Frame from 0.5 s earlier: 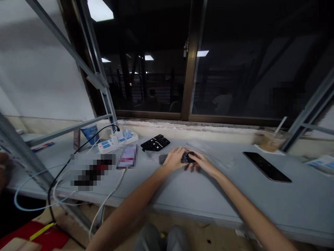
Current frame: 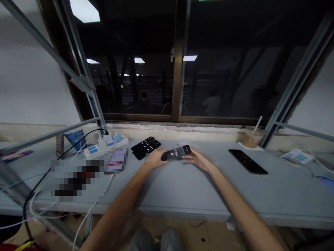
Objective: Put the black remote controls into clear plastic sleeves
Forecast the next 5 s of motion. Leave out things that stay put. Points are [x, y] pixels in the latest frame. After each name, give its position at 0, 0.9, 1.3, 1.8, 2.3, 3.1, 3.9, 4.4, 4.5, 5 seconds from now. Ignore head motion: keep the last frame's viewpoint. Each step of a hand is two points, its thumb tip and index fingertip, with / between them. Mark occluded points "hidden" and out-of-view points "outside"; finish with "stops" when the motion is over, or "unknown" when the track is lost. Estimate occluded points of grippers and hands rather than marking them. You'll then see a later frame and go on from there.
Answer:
black remote control: [176, 153] [168, 155] [165, 159] [155, 158] stops
black remote control: [149, 149] [149, 149] [149, 149] [149, 149] [151, 146] [183, 154] [195, 145] [197, 145] stops
clear plastic sleeve: [175, 153] [172, 155] [169, 159] [160, 158] stops
clear plastic sleeve: hidden [193, 150] [193, 148] [178, 151] [168, 172] [170, 170] stops
left hand: [169, 161]/[171, 153] [176, 159]/[179, 149] [177, 161]/[178, 155] [152, 149]/[147, 146] [153, 149]/[150, 144] [181, 162]/[180, 152] [149, 156]/[148, 151] [74, 179]/[78, 169] [76, 179]/[81, 168] [69, 174]/[74, 167]
right hand: [189, 147]/[183, 149] [189, 153]/[187, 145] [200, 153]/[197, 151] [184, 153]/[182, 152] [176, 173]/[175, 171] [187, 148]/[184, 151] [208, 143]/[203, 145] stops

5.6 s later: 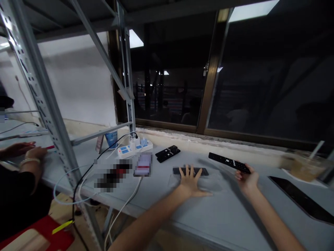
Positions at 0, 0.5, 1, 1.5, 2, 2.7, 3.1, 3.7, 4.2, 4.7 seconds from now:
black remote control: [229, 162] [227, 164] [228, 163] [227, 158] [215, 159] [216, 160] [216, 167] [214, 169] [199, 176] [194, 175]
clear plastic sleeve: [195, 183] [192, 178] [190, 161] [186, 144] [177, 162] [177, 165] [175, 165] [178, 170] [185, 174] [187, 174]
left hand: [214, 199]/[201, 170] [206, 186]/[201, 166] [195, 157]/[195, 157] [187, 151]/[195, 147] [188, 166]/[191, 166] [193, 168]/[193, 164] [190, 167]/[193, 166] [200, 178]/[197, 171] [207, 181]/[203, 172] [209, 183]/[205, 170]
right hand: [245, 163]/[237, 163] [242, 164]/[235, 163] [242, 164]/[235, 162] [238, 160]/[232, 161] [218, 169]/[218, 160] [227, 162]/[230, 156] [231, 162]/[228, 159] [228, 161]/[222, 162] [210, 174]/[204, 169] [208, 174]/[202, 172]

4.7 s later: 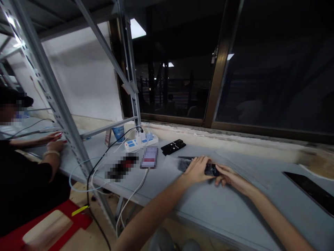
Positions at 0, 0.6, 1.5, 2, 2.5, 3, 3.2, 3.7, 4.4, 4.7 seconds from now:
black remote control: [200, 168] [210, 161] [198, 168] [197, 169] [197, 168] [195, 164] stops
black remote control: [175, 148] [175, 148] [175, 148] [175, 148] [175, 148] [175, 148] [175, 148] [174, 146] [176, 142] [191, 138]
clear plastic sleeve: [192, 167] [204, 162] [204, 169] [204, 169] [201, 168] [199, 165] stops
clear plastic sleeve: hidden hidden [234, 161] [234, 161] [232, 162] [234, 164] [233, 164] [233, 157] [203, 171] [202, 173]
left hand: [216, 176]/[212, 163] [206, 169]/[203, 160] [213, 178]/[215, 161] [214, 178]/[211, 162] [208, 167]/[201, 157] [197, 154]/[195, 147] [177, 149]/[174, 144] [175, 150]/[173, 145] [177, 147]/[174, 140] [190, 146]/[188, 137]
right hand: [214, 167]/[208, 165] [228, 161]/[222, 161] [220, 165]/[218, 158] [234, 162]/[231, 160] [236, 167]/[236, 159] [240, 171]/[237, 165] [236, 169]/[239, 165] [233, 161]/[235, 160] [207, 177]/[205, 175] [214, 165]/[210, 156]

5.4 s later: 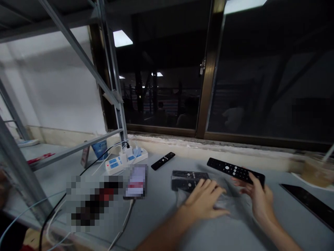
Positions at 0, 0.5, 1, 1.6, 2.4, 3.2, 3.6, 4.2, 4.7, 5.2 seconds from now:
black remote control: [236, 172] [233, 172] [232, 173] [219, 172] [218, 174] [230, 172] [230, 177] [229, 184] [206, 189] [217, 179]
clear plastic sleeve: [215, 199] [216, 206] [198, 184] [199, 187] [184, 177] [177, 174] [177, 174] [181, 181] [186, 185] [197, 176]
left hand: [233, 217]/[226, 193] [230, 228]/[225, 211] [204, 183]/[203, 179] [212, 195]/[215, 196] [195, 180]/[202, 175] [191, 175]/[195, 173] [196, 178]/[198, 170] [206, 191]/[206, 183] [207, 193]/[209, 184] [199, 180]/[200, 170]
right hand: [247, 172]/[242, 171] [240, 175]/[239, 169] [240, 174]/[237, 170] [224, 184]/[219, 175] [236, 190]/[217, 182] [235, 176]/[237, 169] [248, 175]/[246, 173] [243, 175]/[236, 176] [220, 183]/[210, 177] [236, 173]/[223, 171]

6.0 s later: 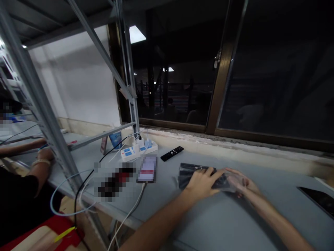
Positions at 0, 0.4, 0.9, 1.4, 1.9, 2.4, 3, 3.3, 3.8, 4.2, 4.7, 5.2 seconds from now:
black remote control: [205, 181] [198, 194] [200, 190] stops
black remote control: [172, 153] [172, 153] [172, 153] [172, 153] [172, 153] [172, 156] [183, 139] [228, 175] [245, 167] [241, 168] [228, 166] [224, 166]
clear plastic sleeve: [210, 181] [205, 197] [206, 191] stops
clear plastic sleeve: hidden [238, 180] [233, 183] [232, 183] [241, 182] [238, 178] [211, 177] [213, 183] [210, 176] [198, 173] [184, 169] [184, 176]
left hand: [223, 191]/[223, 171] [227, 208]/[221, 196] [203, 179]/[197, 170] [142, 179]/[139, 170] [180, 164]/[179, 158] [170, 162]/[170, 155] [177, 151]/[176, 139] [207, 178]/[216, 165] [214, 190]/[216, 176] [201, 176]/[202, 174] [194, 171]/[200, 163] [207, 184]/[205, 172]

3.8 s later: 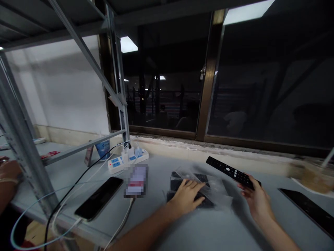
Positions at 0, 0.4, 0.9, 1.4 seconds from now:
black remote control: [233, 173] [229, 174] [217, 172] [213, 172]
clear plastic sleeve: [201, 184] [189, 182] [175, 179] [175, 186]
left hand: [205, 199]/[206, 185] [192, 185]/[194, 183] [185, 180]/[191, 171] [198, 193]/[196, 181]
right hand: [246, 176]/[244, 175] [242, 175]/[240, 173] [225, 185]/[220, 176] [230, 192]/[214, 182]

